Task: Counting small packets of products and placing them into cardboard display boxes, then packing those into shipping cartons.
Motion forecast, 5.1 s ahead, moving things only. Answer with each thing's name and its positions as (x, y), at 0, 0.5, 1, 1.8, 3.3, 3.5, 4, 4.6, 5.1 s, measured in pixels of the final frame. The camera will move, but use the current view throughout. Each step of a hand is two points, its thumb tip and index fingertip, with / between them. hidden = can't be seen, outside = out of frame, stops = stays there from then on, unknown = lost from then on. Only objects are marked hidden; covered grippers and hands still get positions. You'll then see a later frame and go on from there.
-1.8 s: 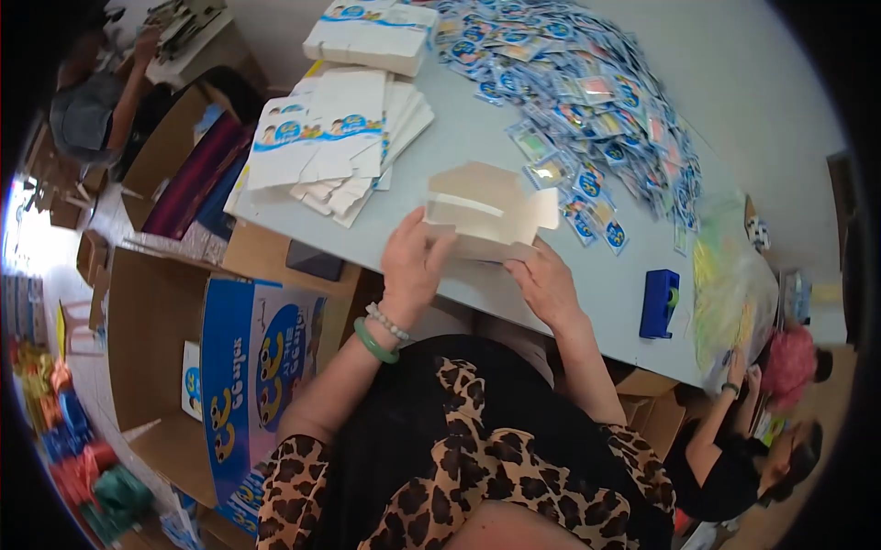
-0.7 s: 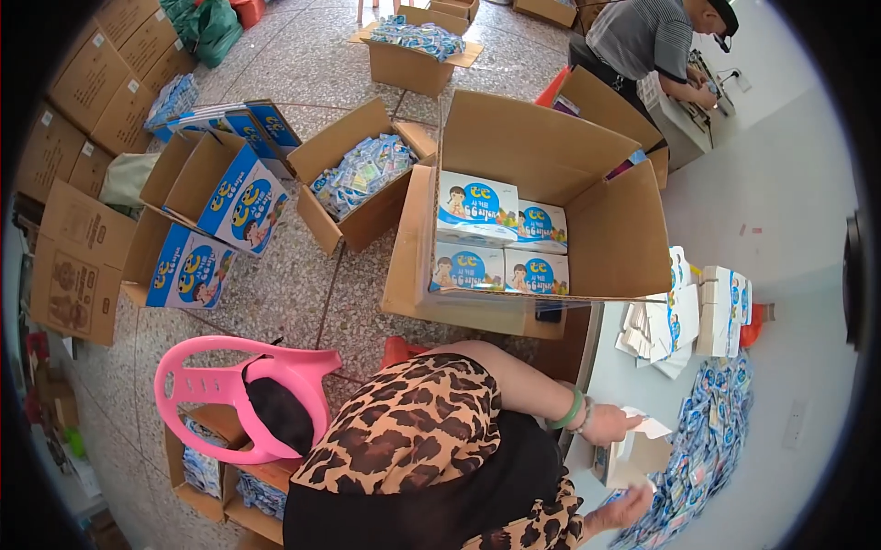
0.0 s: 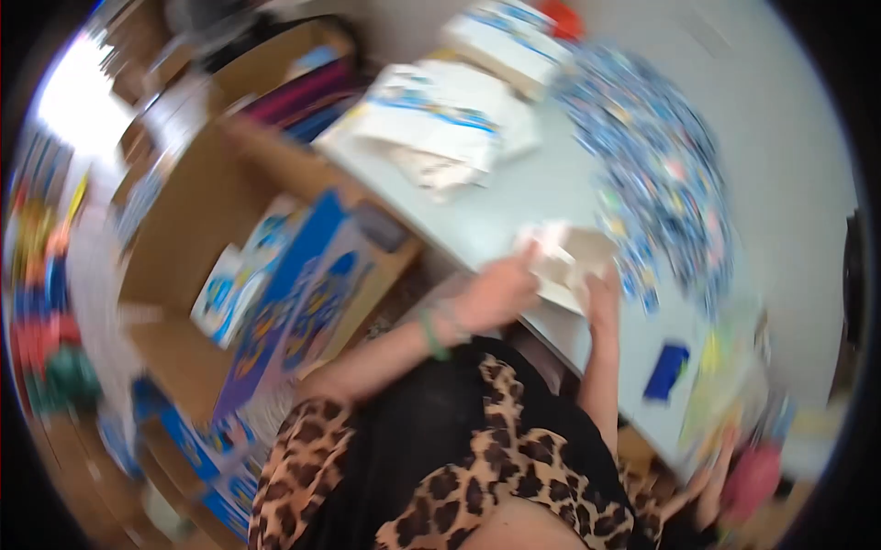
white cardboard display box: (567, 264) (559, 274) (548, 277) (570, 277) (510, 198) stops
stack of blue-edged candy packets: hidden hidden hidden hidden (595, 304) (582, 298) (562, 287) (555, 289) (567, 283)
green candy packet: hidden hidden hidden hidden (614, 278) (614, 278) (604, 275) (638, 300) (574, 290)
left hand: (530, 293)/(533, 287) (536, 250)/(528, 227) (537, 249)/(528, 228) (542, 277)/(546, 236) (558, 313)/(560, 305) (579, 315)/(579, 305) (570, 280)/(569, 275) (567, 290)/(566, 279) (578, 277)/(581, 275)
right hand: (591, 277)/(595, 257) (585, 287)/(597, 259) (562, 282)/(578, 248) (595, 308)/(587, 279) (600, 326)/(608, 316) (582, 325)/(588, 310) (611, 285)/(619, 278) (640, 311)/(648, 306) (575, 301)/(582, 295)

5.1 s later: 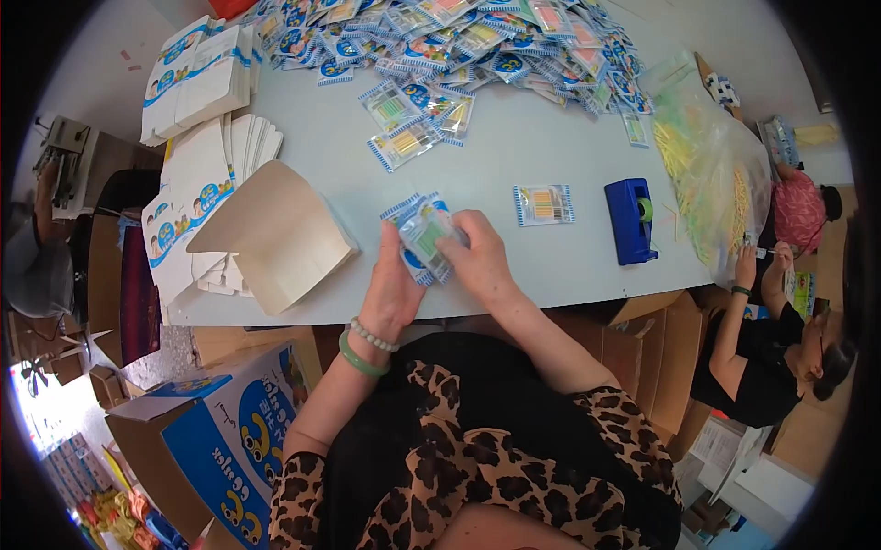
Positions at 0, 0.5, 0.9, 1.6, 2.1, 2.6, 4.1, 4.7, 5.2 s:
stack of blue-edged candy packets: (417, 238) (422, 271) (398, 263) (405, 250) (414, 246) (405, 251) stops
green candy packet: (431, 238) (421, 288) (401, 275) (409, 255) hidden hidden hidden hidden hidden
yellow-orange candy packet: (544, 205) (536, 200) (507, 209) (450, 228) (450, 228) (465, 227) hidden hidden hidden
yellow-orange candy packet: (403, 143) (403, 143) (368, 148) (416, 178) (397, 246) (387, 257) (400, 266) stops
candy packet with blue logo: (417, 96) (417, 96) (417, 96) (417, 96) (417, 96) (417, 96) (440, 231) (446, 227) (452, 219)
left hand: (416, 229)/(424, 215) (411, 269)/(436, 244) (404, 254)/(403, 232) (407, 246)/(402, 227) (393, 236)/(411, 217) (404, 246)/(403, 229) stops
right hand: (445, 242)/(449, 227) (549, 209)/(543, 192) (424, 161)/(408, 147) (443, 184)/(456, 164) (422, 240)/(421, 214) (482, 219)/(469, 203) (470, 243)/(457, 216) (474, 242)/(461, 213) (467, 231)/(472, 218)

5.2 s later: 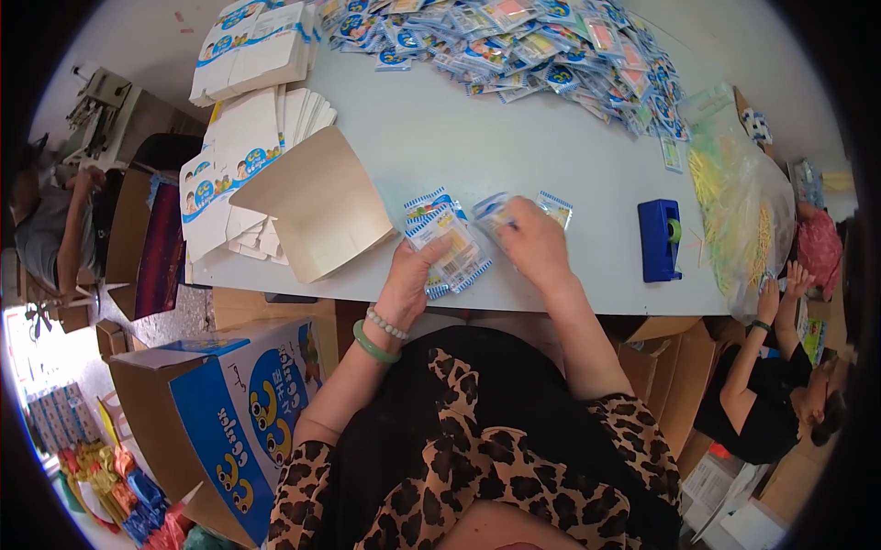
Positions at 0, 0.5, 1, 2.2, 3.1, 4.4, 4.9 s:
stack of blue-edged candy packets: (445, 243) (454, 240) (463, 247) (453, 234) (446, 246) (457, 251) (460, 251)
candy packet with blue logo: (497, 214) (461, 233) hidden hidden hidden hidden hidden
yellow candy packet: (553, 212) (553, 212) (553, 212) (553, 212) (553, 212) (553, 212) (542, 273)
pink candy packet: hidden hidden hidden hidden (568, 203) (543, 256) (540, 268)
left hand: (448, 237)/(449, 221) (471, 252)/(465, 220) (465, 264)/(455, 219) (456, 255)/(466, 225) (452, 251)/(457, 229) (459, 258)/(461, 236) (456, 250)/(463, 230)
right hand: (507, 230)/(513, 218) (468, 246)/(475, 232) (472, 271)/(468, 217) (475, 45)/(479, 9) (584, 236)/(579, 200) (551, 262)/(556, 251) (546, 277)/(551, 258)

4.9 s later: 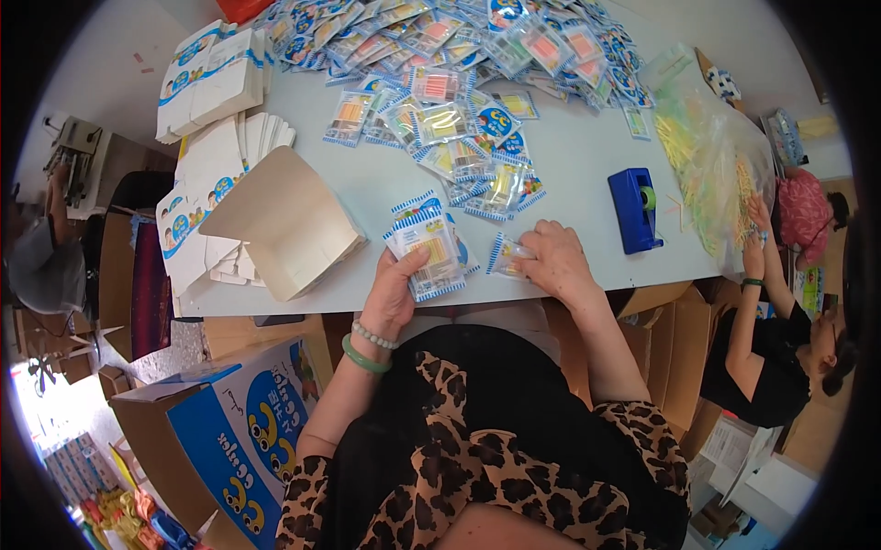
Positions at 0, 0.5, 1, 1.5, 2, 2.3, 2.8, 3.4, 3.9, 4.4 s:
stack of blue-edged candy packets: (429, 249) (418, 231) (417, 246) (413, 255) (414, 255) (414, 257) (417, 255) (415, 253) (410, 255) (419, 251)
pink candy packet: (515, 254) (421, 237) (413, 255) (411, 263) (408, 263) (411, 264) (413, 263) (410, 261) (403, 266) (415, 261)
small bunch of blue-logo packets: hidden hidden hidden (482, 191) (479, 153) (405, 173) (454, 174) (499, 143) (572, 145) (569, 157)
left hand: (425, 249)/(431, 227) (428, 241)/(424, 217) (412, 246)/(419, 225) (410, 250)/(418, 232) (409, 251)/(419, 231) (410, 252)/(420, 234) (411, 252)/(422, 231) (408, 253)/(420, 232) (407, 256)/(417, 233) (416, 248)/(428, 230)
right hand: (521, 262)/(525, 242) (431, 255)/(444, 240) (472, 169)/(481, 147) (498, 207)/(504, 193) (467, 158)/(477, 147) (417, 178)/(426, 148) (469, 178)/(457, 153) (490, 150)/(506, 143) (559, 145)/(563, 128) (561, 162)/(575, 143)

